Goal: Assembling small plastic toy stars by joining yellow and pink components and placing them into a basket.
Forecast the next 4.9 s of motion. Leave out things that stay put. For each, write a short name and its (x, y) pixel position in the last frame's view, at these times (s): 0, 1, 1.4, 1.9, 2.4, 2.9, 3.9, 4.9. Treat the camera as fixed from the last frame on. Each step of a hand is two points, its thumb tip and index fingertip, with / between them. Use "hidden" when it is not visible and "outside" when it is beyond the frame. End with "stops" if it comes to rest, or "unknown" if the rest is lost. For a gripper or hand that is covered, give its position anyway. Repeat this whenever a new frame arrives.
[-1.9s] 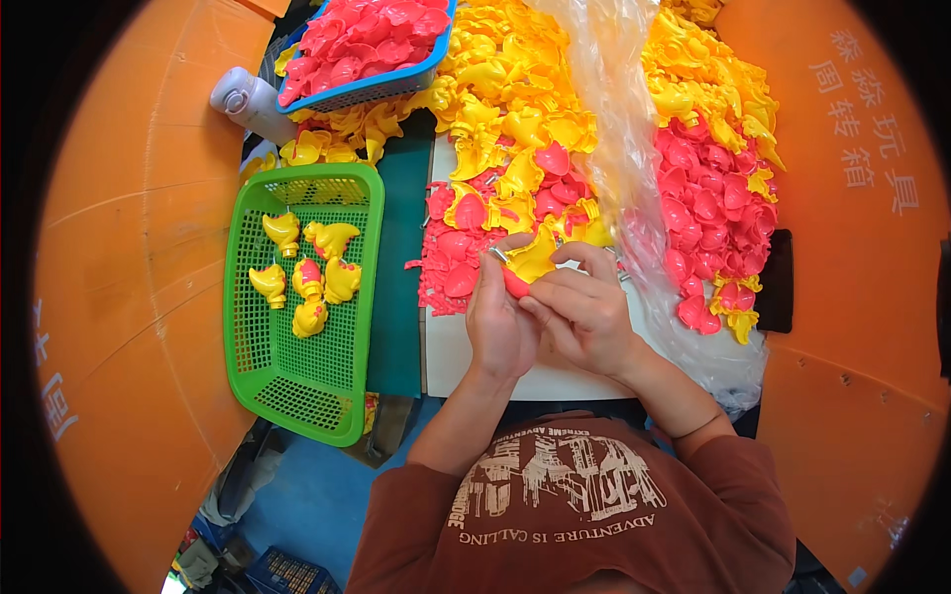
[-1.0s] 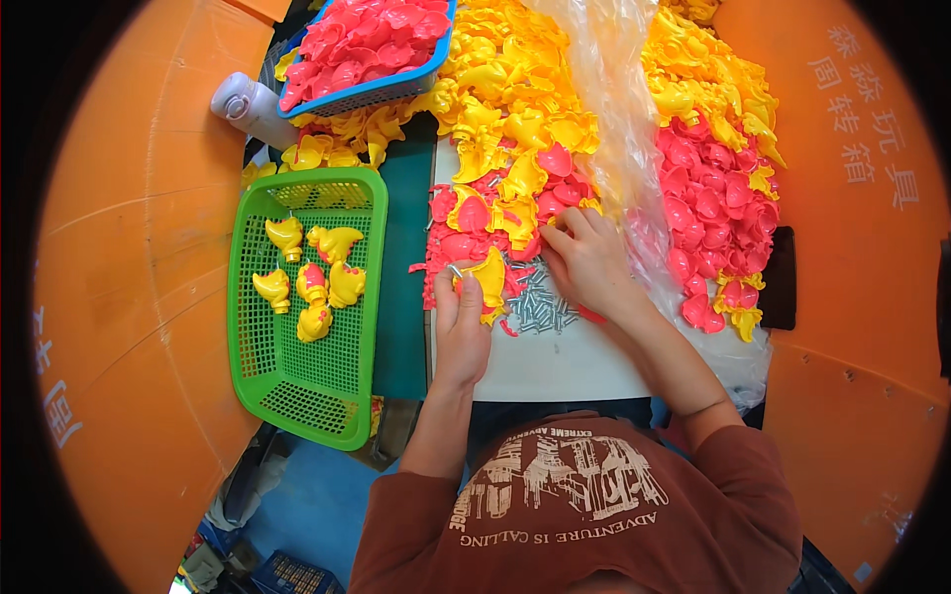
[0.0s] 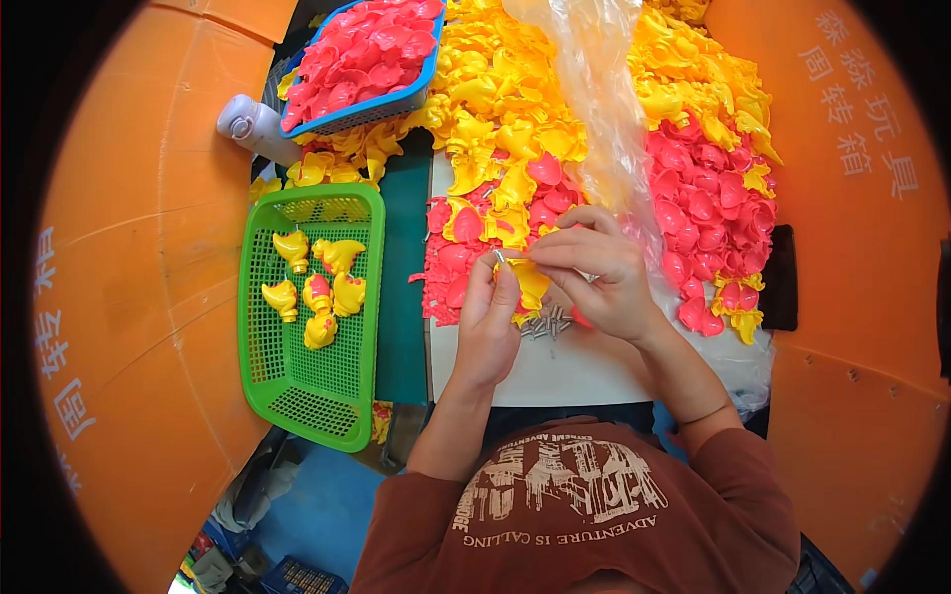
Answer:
yellow plastic toy body half: (529, 284) (539, 288) (536, 301) (527, 279) (539, 281) (472, 274) (505, 255) (534, 287)
pink oval toy belly piece: hidden (523, 286) (516, 299) (529, 292) (533, 294) (452, 285) (475, 254) (524, 279)
small metal pin: (498, 257) (514, 256) (513, 270) (526, 267) (536, 266) (442, 258) (473, 225) (522, 242)
small pink toy spine strip: (523, 254) (537, 265) (538, 276) hidden hidden hidden (501, 227) hidden
yellow plastic toy cover half: hidden hidden hidden hidden hidden (523, 179) (553, 245) (548, 282)
left hand: (502, 268)/(520, 253) (509, 270)/(533, 256) (500, 278)/(533, 264) (497, 277)/(519, 247) (507, 284)/(526, 256) (433, 277)/(462, 257) (453, 247)/(500, 219) (500, 269)/(520, 237)
right hand: (546, 268)/(539, 257) (551, 277)/(546, 263) (551, 276)/(547, 260) (540, 306)/(541, 292) (544, 305)/(539, 294) (551, 195)/(532, 180) (545, 220)/(526, 211) (553, 331)/(556, 257)

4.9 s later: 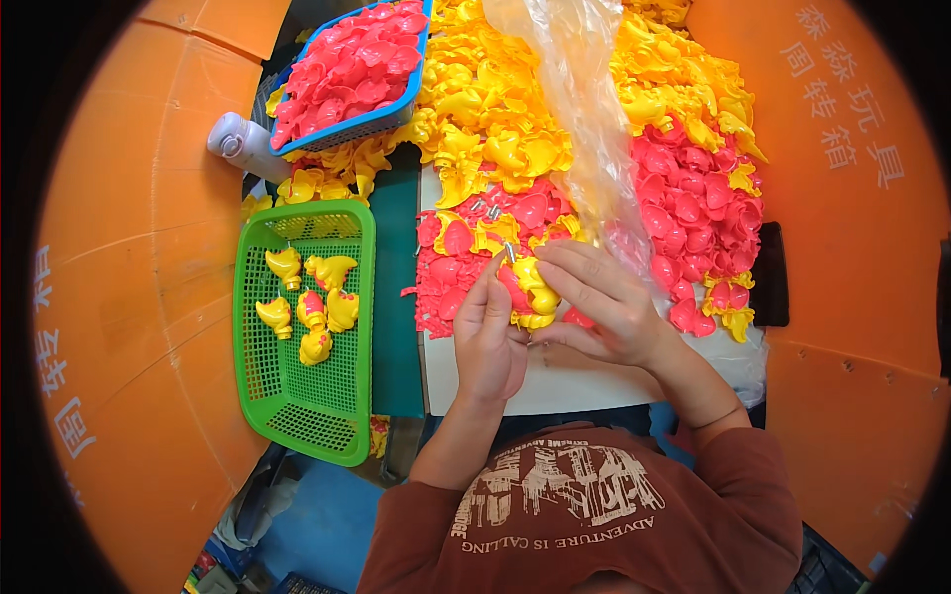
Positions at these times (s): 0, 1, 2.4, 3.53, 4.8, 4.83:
yellow plastic toy body half: (523, 297) (528, 299) (535, 299) (526, 280) (317, 295) (317, 295)
pink oval toy belly piece: (513, 290) (524, 300) (509, 309) hidden hidden hidden
small metal pin: (510, 252) (521, 255) (512, 287) (501, 276) hidden hidden
small pink toy spine strip: hidden hidden (545, 279) (523, 265) hidden hidden
left hand: (489, 280)/(507, 248) (502, 289)/(510, 250) (529, 330)/(516, 262) (516, 295)/(511, 266) (418, 279)/(436, 253) (424, 277)/(440, 253)
right hand: (543, 339)/(543, 267) (553, 341)/(546, 270) (571, 282)/(550, 249) (535, 273)/(528, 273) (649, 120)/(649, 90) (652, 120)/(651, 89)

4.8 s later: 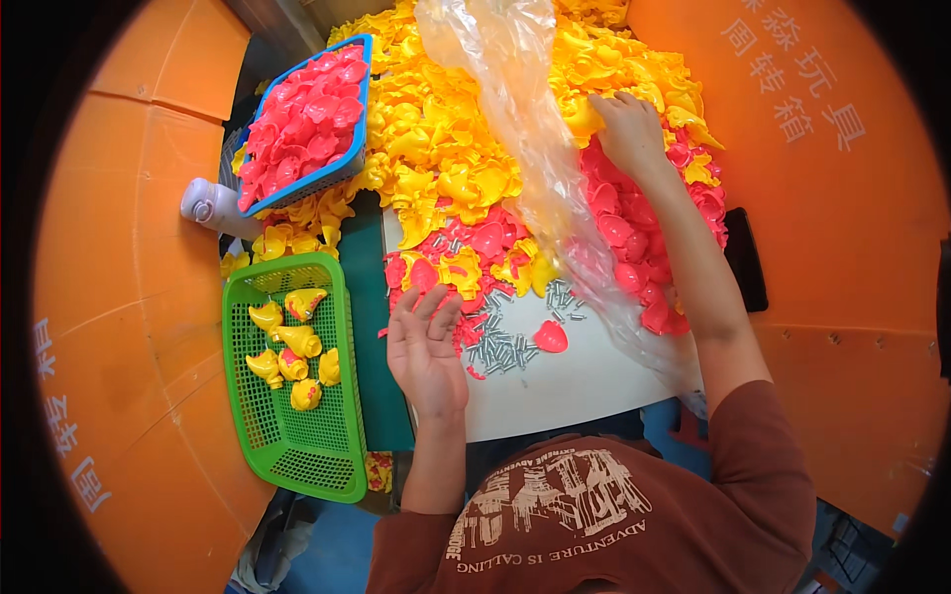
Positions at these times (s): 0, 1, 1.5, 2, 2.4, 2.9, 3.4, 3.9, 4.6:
yellow plastic toy body half: (588, 114) (465, 306) (469, 300) (469, 300) (481, 313) (490, 321) (500, 331) (432, 331) (457, 325)
small metal pin: hidden hidden hidden (497, 289) (490, 294) (480, 301) (467, 311) (404, 314) (430, 308)
pink oval toy belly piece: (551, 337) (551, 337) (551, 337) (551, 337) (551, 337) (551, 337) (551, 337) (543, 330) (514, 321)
left hand: (393, 316)/(407, 290) (453, 306)/(455, 288) (457, 306)/(459, 285) (460, 307)/(459, 287) (478, 311)/(477, 289) (480, 315)/(486, 293) (483, 321)/(489, 304) (417, 324)/(423, 313) (443, 318)/(447, 308)
right hand: (603, 128)/(599, 97) (516, 302)/(519, 298) (513, 299)/(517, 290) (520, 299)/(515, 293) (489, 312)/(483, 299) (490, 314)/(486, 303) (473, 308)/(469, 298) (546, 349)/(534, 336) (511, 285)/(511, 282)

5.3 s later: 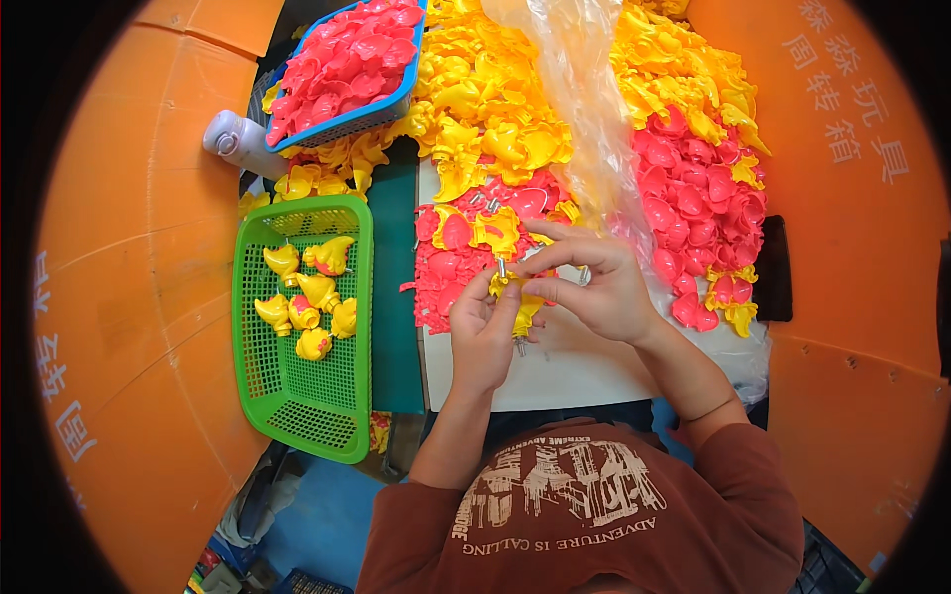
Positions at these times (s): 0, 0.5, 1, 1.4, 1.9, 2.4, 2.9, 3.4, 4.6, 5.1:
yellow plastic toy body half: (520, 303) (517, 309) (520, 309) (510, 300) (489, 289) (506, 288) (496, 278) (519, 269) (527, 273) (440, 287)
small metal pin: (502, 267) (499, 268) (500, 270) (485, 271) (461, 274) (477, 269) (466, 273) (485, 260) (497, 263) (404, 282)
small pink toy spine strip: (520, 273) (518, 279) (518, 278) (505, 276) (480, 269) (498, 266) (490, 264) hidden hidden (425, 270)
pink oval toy belly piece: (546, 292) (546, 292) (546, 292) (546, 292) (547, 282) (550, 288) (539, 284) (514, 279) (513, 293) (429, 309)
left hand: (512, 283)/(519, 266) (510, 284)/(521, 270) (510, 286)/(522, 275) (496, 283)/(503, 272) (490, 279)/(486, 267) (506, 274)/(500, 262) (527, 276)/(491, 252) (460, 263)/(510, 238) (485, 270)/(520, 246) (415, 291)/(429, 262)
right hand: (535, 283)/(525, 269) (532, 290)/(531, 281) (534, 288)/(532, 277) (526, 279)/(523, 259) (554, 279)/(553, 263) (563, 286)/(549, 272) (556, 287)/(549, 284) (532, 299)/(526, 286) (530, 310)/(530, 299) (526, 244)/(525, 229)

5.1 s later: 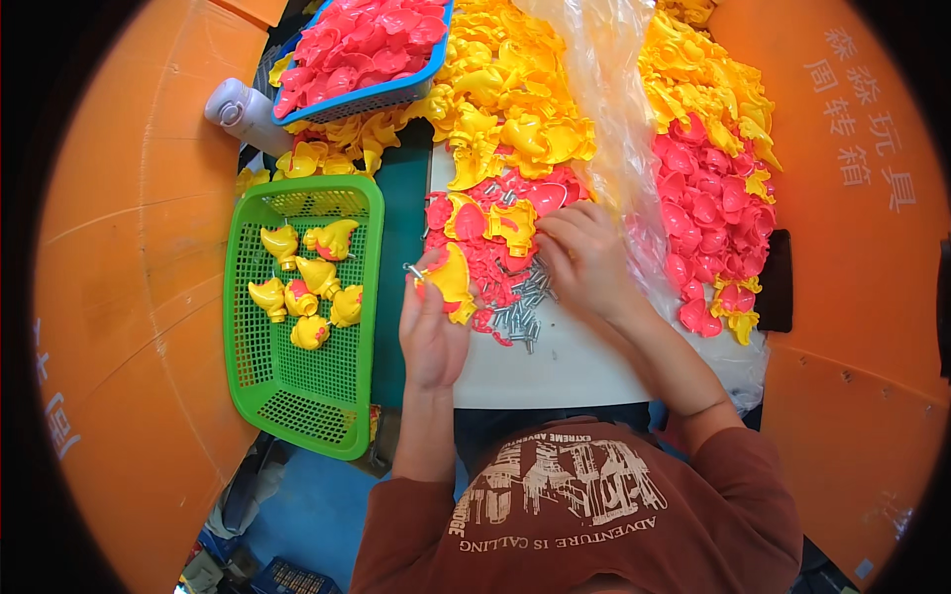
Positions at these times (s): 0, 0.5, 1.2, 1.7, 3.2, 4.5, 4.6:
yellow plastic toy body half: (452, 279) (452, 284) (471, 277) (524, 286) (541, 310) (561, 293) (563, 291)
small metal pin: (415, 272) (411, 277) (432, 268) (504, 261) (538, 267) (540, 290) (545, 290)
small pink toy spine strip: (437, 260) (432, 268) (452, 257) hidden hidden (578, 284) (579, 282)
pink oval toy belly piece: (440, 301) (433, 307) (452, 299) (511, 287) (538, 311) hidden hidden
yellow plastic toy cover half: hidden hidden (493, 192) (549, 268) (556, 306) (567, 306) (569, 304)
left hand: (426, 281)/(441, 252) (420, 288)/(432, 263) (436, 276)/(459, 250) (522, 278)/(525, 238) (505, 268)/(547, 258) (572, 330)/(556, 262) (573, 328)/(556, 260)
right hand: (543, 239)/(544, 224) (527, 224)/(532, 222) (525, 196)/(502, 167) (555, 306)/(571, 254) (574, 339)/(560, 295) (605, 282)/(578, 266) (607, 280)/(581, 263)

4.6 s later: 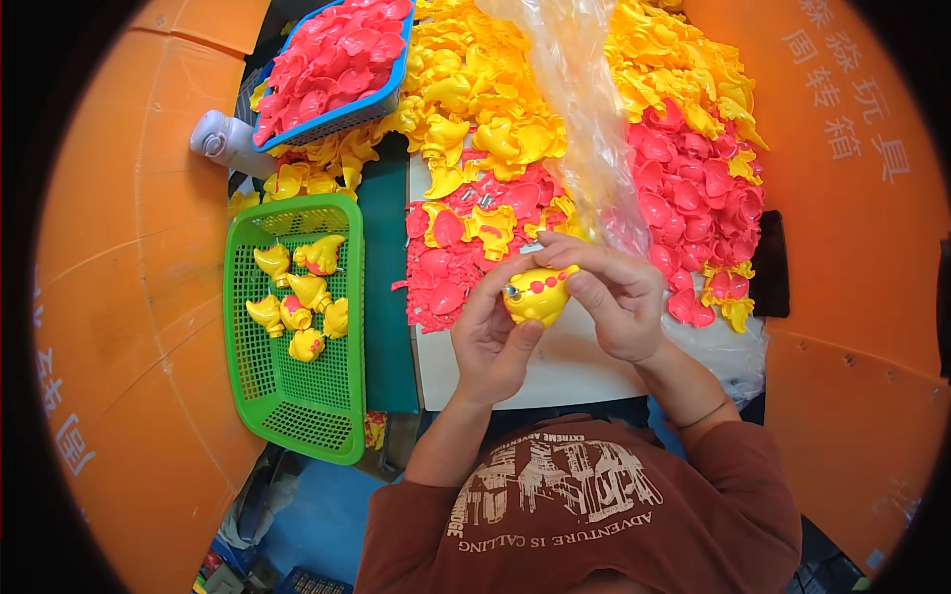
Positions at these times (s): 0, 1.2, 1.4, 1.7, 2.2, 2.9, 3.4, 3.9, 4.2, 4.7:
yellow plastic toy body half: (536, 291) (336, 284) stops
yellow plastic toy body half: hidden (633, 104) (657, 110) (488, 257) (485, 277) (506, 297) (472, 297) (467, 291) (488, 302) (488, 304)
small metal pin: hidden hidden hidden hidden hidden (511, 263) (446, 282) (442, 279) (474, 278) (471, 279)
left hand: (542, 328)/(523, 261) (397, 269)/(332, 261) (472, 268)/(437, 228) (467, 254)/(479, 219) (476, 271)/(473, 250) (509, 286)/(507, 262) (474, 296)/(464, 276) (463, 288)/(452, 271) (488, 290)/(480, 273) (490, 292)/(484, 277)
right hand: (574, 278)/(547, 263) (641, 125)/(636, 105) (649, 110)/(655, 95) (528, 255)/(518, 234) (533, 264)/(537, 257) (520, 288)/(515, 274) (519, 232)/(517, 224) (495, 227)/(496, 222) (502, 292)/(496, 279) (506, 293)/(494, 279)

